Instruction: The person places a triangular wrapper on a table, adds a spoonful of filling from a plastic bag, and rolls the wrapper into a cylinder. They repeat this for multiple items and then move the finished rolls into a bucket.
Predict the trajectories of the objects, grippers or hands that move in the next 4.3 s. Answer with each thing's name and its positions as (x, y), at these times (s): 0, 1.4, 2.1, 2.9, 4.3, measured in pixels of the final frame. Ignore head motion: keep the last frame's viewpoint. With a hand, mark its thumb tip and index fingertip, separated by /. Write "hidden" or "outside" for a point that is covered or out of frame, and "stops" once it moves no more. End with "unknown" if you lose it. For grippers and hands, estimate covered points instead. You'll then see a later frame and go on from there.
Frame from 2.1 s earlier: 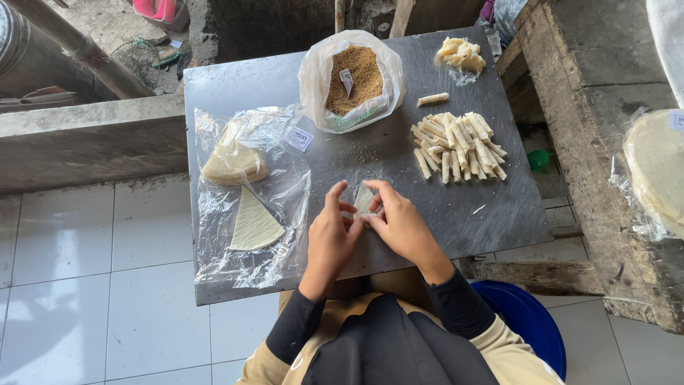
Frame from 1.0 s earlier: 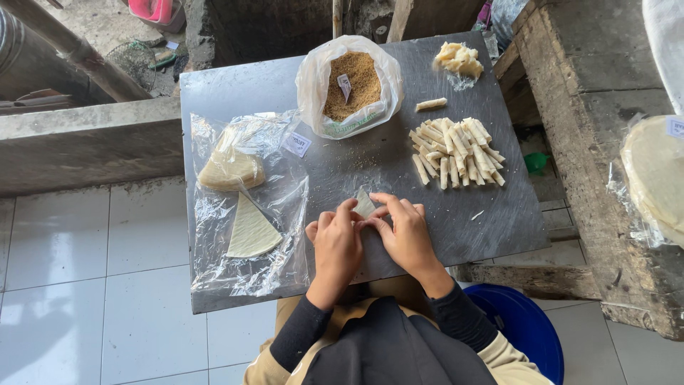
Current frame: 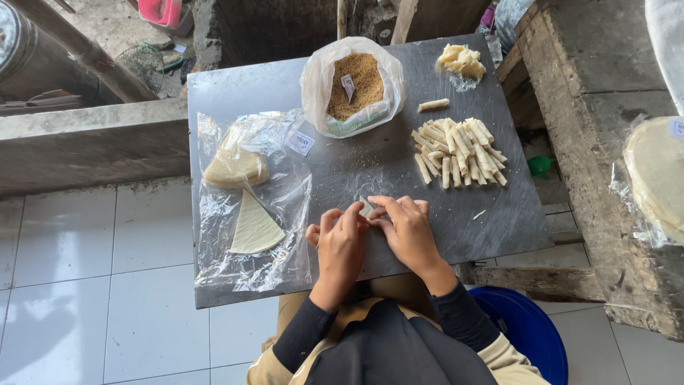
triangular pastry wrapper: (366, 211) (385, 204) (480, 138) hidden hidden
triangular pastry wrapper: (254, 227) (254, 227) (254, 227) (341, 241) (380, 163)
triangular pastry wrapper: hidden hidden hidden (337, 242) (274, 209)
left hand: (360, 226)/(360, 205) (380, 213)/(367, 189) (238, 235)/(217, 220) (329, 241)/(301, 208) (259, 215)/(228, 194)
right hand: (375, 222)/(372, 200) (403, 226)/(417, 196) (488, 143)/(505, 121) (350, 269)/(357, 239) (383, 191)/(384, 179)

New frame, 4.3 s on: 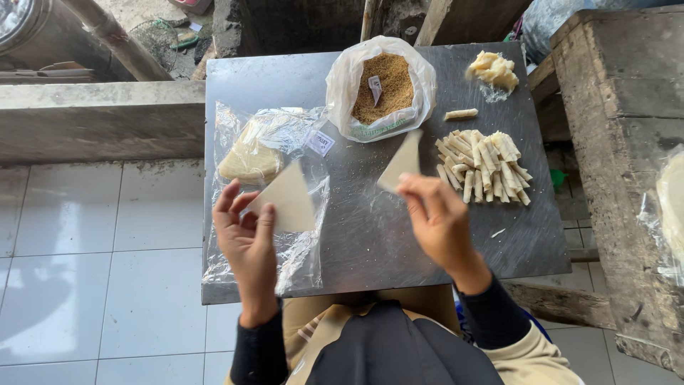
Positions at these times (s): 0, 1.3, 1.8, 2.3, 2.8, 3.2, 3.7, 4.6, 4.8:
triangular pastry wrapper: (402, 165) (384, 214) stops
triangular pastry wrapper: (286, 202) (267, 226) stops
small white paper scoop: (375, 89) (375, 89) (375, 89) (371, 86) (380, 62) (376, 72) (379, 73) (382, 201) (383, 230)
left hand: (271, 208)/(240, 184) (380, 248)/(383, 227) (379, 251)/(383, 231) (379, 249)/(381, 230) (381, 249)/(382, 230) (382, 249)/(383, 231) (370, 239)/(360, 218) stops
right hand: (403, 195)/(406, 182) (401, 202)/(376, 187) (397, 101)/(390, 84) (368, 91)/(360, 58) (386, 49)/(374, 38) (383, 65)/(370, 46) (389, 68)/(390, 45) (391, 234)/(379, 224) (401, 234)/(390, 222)

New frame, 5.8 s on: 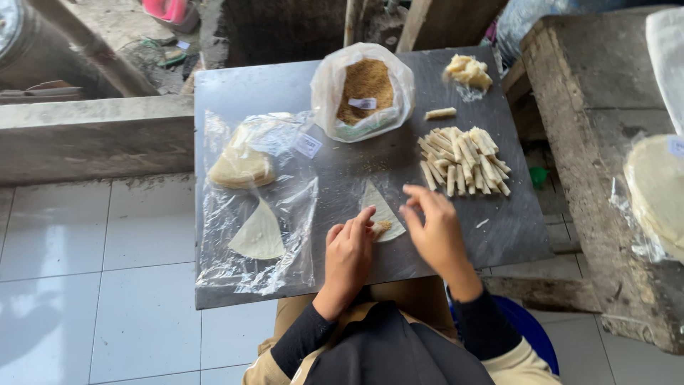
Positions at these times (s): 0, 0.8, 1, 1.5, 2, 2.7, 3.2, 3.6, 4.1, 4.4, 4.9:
triangular pastry wrapper: (379, 215) (375, 201) (376, 201) (376, 202) (373, 197) (373, 199) (372, 195) (376, 204) (376, 212) (370, 209) (364, 202)
left hand: (370, 230)/(371, 208) (372, 229)/(371, 204) (370, 236)/(372, 208) (372, 225)/(371, 203) (373, 213)/(362, 181) (369, 213)/(365, 190) (368, 210)/(363, 188) (370, 212)/(363, 191) (370, 220)/(366, 201) (362, 190)/(345, 156) (254, 216)/(233, 192)
right hand: (402, 207)/(407, 186) (384, 226)/(382, 206) (385, 228)/(380, 204) (382, 236)/(387, 198) (378, 212)/(375, 177) (381, 211)/(380, 183) (381, 207)/(382, 183) (385, 209)/(387, 189) (385, 215)/(386, 194) (365, 187)/(379, 160) (368, 202)/(366, 183)

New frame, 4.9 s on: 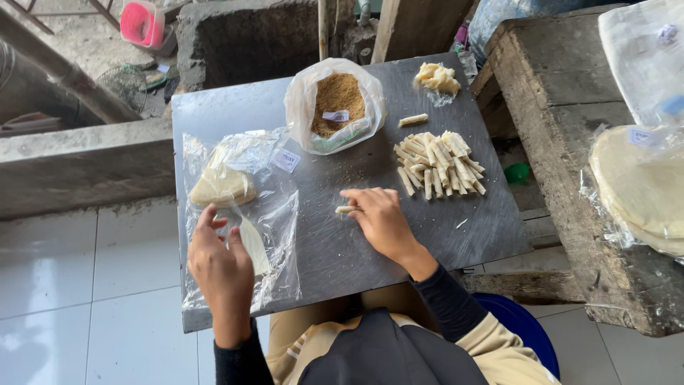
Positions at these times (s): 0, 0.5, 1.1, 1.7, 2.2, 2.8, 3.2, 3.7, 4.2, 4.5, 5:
triangular pastry wrapper: (346, 210) (464, 156) hidden hidden hidden hidden hidden hidden hidden hidden hidden
triangular pastry wrapper: (253, 246) (253, 231) (294, 224) (319, 215) (361, 226) (358, 229) stops
small white paper scoop: (336, 115) (336, 115) (336, 115) (336, 115) (336, 115) (336, 115) (336, 115) (336, 115) (330, 93) (332, 105) (363, 106)
left hand: (237, 230)/(214, 207) (241, 234)/(224, 215) (285, 233)/(265, 213) (311, 224)/(291, 201) (346, 226)/(334, 198) (341, 230)/(335, 209) (340, 230)/(335, 210) (339, 239)/(332, 219) (339, 248)/(332, 223) (343, 248)/(329, 222) (343, 251)/(324, 222)
right hand: (350, 209)/(346, 191) (457, 160)/(473, 141) (369, 197)/(346, 188) (378, 204)/(356, 198) (388, 209)/(359, 196) (370, 205)/(354, 190) (369, 207)/(350, 193) (351, 110)/(346, 80) (336, 80)/(323, 61) (340, 95)/(326, 67) (379, 101)/(381, 68)

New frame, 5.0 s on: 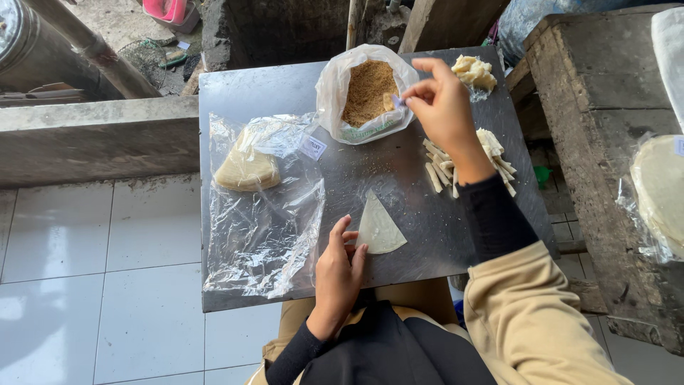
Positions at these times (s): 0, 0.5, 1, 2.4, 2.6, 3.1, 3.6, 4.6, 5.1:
small white paper scoop: (393, 102) (382, 232) (377, 246) (364, 77) stops
left hand: (363, 247)/(345, 218) (363, 247)/(345, 220) (349, 246)/(343, 221) (376, 244)/(369, 214) (375, 244)/(369, 213) (374, 243)/(366, 212) (374, 242)/(364, 211) (376, 239)/(371, 209) (371, 232)/(369, 204)
right hand: (409, 97)/(414, 63) (395, 221)/(382, 199) (393, 246)/(377, 231) (402, 241)/(405, 216) (400, 246)/(408, 216) (395, 245)/(404, 215) (384, 240)/(387, 219) (381, 234)/(381, 204) (381, 229)/(376, 196)

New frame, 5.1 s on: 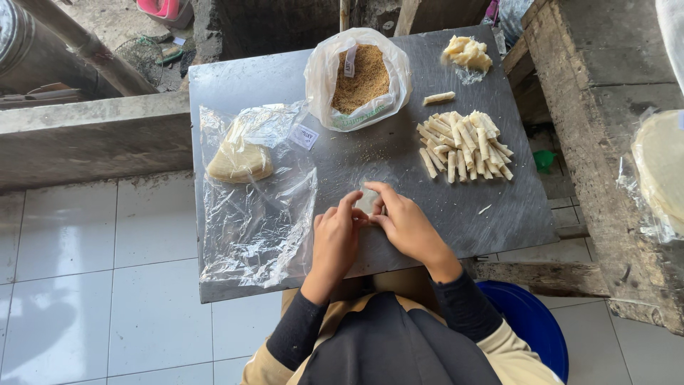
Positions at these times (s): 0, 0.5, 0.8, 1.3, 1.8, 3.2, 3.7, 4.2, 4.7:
triangular pastry wrapper: (367, 203) (366, 200) (367, 205) (367, 196) (363, 194) (364, 199) (395, 176) hidden hidden
pile of finished pastry rolls: (464, 145) (464, 145) (464, 145) (464, 145) (464, 145) (464, 145) (464, 145) (464, 145) (481, 130)
left hand: (363, 220)/(359, 192) (366, 214)/(347, 189) (363, 218)/(360, 192) (362, 212)/(354, 186) (355, 201)/(353, 177) (355, 186)/(336, 159) (361, 217)/(352, 192) (435, 170)/(411, 141) (482, 133)/(453, 114)
right hand: (373, 217)/(367, 184) (371, 211)/(371, 189) (375, 216)/(368, 190) (373, 209)/(369, 184) (370, 197)/(367, 177) (364, 179)/(374, 152) (404, 181)/(409, 157) (487, 131)/(501, 111) (499, 128)/(490, 111)

